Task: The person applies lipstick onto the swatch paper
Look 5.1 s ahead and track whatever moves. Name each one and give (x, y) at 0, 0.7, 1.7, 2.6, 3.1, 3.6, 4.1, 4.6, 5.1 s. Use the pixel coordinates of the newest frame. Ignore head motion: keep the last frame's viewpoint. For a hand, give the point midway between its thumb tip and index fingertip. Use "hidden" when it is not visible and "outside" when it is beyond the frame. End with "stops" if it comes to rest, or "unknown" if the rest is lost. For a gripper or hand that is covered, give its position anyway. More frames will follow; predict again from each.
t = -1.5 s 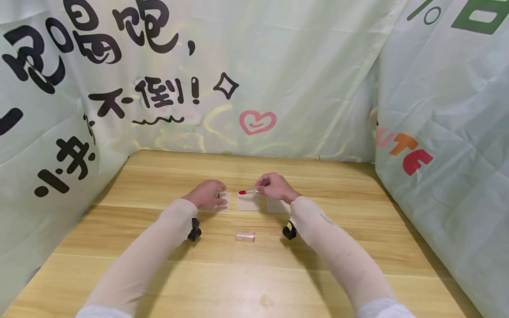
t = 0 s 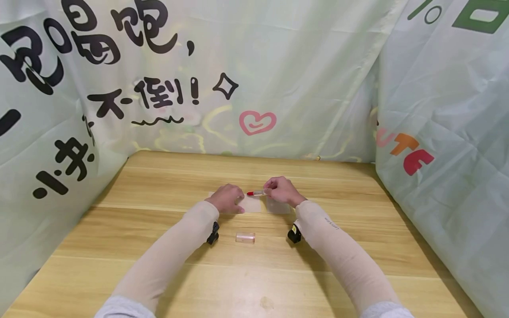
red lipstick in silver tube: (258, 193) (258, 194) (257, 195) (257, 197) (257, 200) (257, 203) (256, 204) (257, 203) (262, 200)

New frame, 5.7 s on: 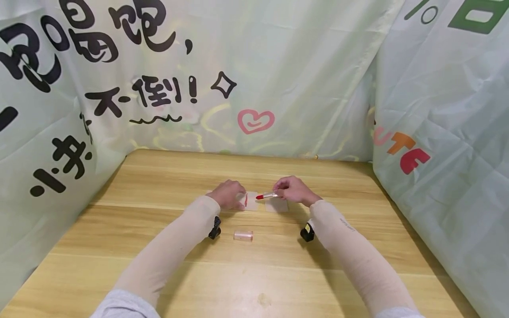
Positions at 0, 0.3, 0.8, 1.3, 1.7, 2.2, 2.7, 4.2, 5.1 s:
red lipstick in silver tube: (267, 196) (272, 195) (281, 194) (286, 193) (285, 193) (285, 194) (285, 194) (286, 200) (287, 205)
left hand: (250, 202) (256, 201) (267, 201) (274, 203) stops
right hand: (278, 193) (284, 192) (293, 191) (298, 191) (296, 191) (296, 192) (295, 192) (298, 197) (298, 201)

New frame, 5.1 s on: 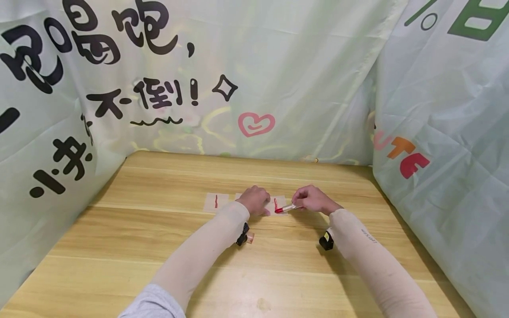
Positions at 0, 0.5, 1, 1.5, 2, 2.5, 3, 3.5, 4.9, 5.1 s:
red lipstick in silver tube: (287, 208) (287, 208) (287, 206) (288, 204) (285, 199) (280, 194) (269, 196) (259, 208) (250, 206) (249, 203)
left hand: (274, 209) (274, 209) (274, 209) (274, 209) (271, 199) (264, 192) (267, 199) (265, 205) (254, 202) (252, 200)
right hand: (298, 204) (298, 204) (300, 202) (300, 201) (299, 196) (294, 194) (282, 197) (269, 206) (260, 206) (259, 204)

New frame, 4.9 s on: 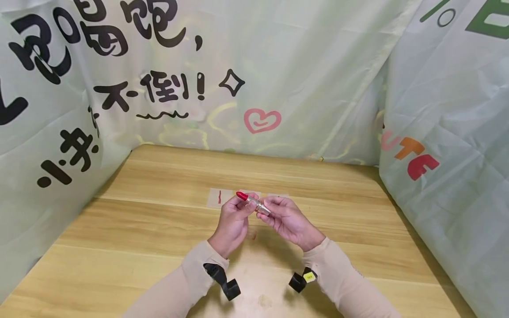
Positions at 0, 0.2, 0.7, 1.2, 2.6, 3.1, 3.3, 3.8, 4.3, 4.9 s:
red lipstick in silver tube: (254, 203) (254, 200) (254, 198) (255, 200) (259, 201) (273, 204) (273, 205) (273, 206) (274, 205) (276, 202)
clear pink lipstick cap: (252, 234) (252, 234) (252, 234) (252, 234) (252, 234) (252, 234) (252, 234) (247, 234) (247, 235) (252, 221)
left hand: (259, 199) (257, 198) (254, 195) (256, 194) (260, 198) (257, 214) (256, 224) (251, 237) (249, 238) (255, 224)
right hand: (265, 203) (264, 202) (263, 199) (264, 199) (269, 202) (281, 205) (283, 206) (282, 207) (284, 207) (286, 203)

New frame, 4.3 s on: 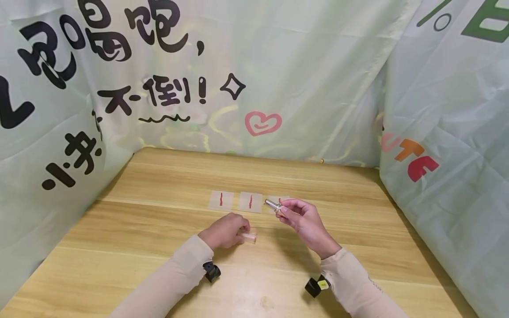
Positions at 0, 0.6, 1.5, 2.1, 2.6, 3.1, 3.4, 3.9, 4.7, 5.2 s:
red lipstick in silver tube: (275, 207) (276, 203) (273, 213) (267, 215) (265, 216) (265, 216) (265, 218) (272, 213) (292, 204) (300, 202)
clear pink lipstick cap: (248, 236) (253, 222) (252, 213) (257, 215) (256, 215) (256, 215) (257, 215) (265, 210) (286, 200) (295, 199)
left hand: (250, 239) (256, 226) (254, 217) (259, 218) (260, 219) (260, 220) (260, 219) (269, 213) (285, 205) (275, 212)
right hand: (285, 208) (286, 205) (281, 212) (274, 215) (272, 216) (271, 218) (271, 221) (277, 217) (296, 206) (304, 203)

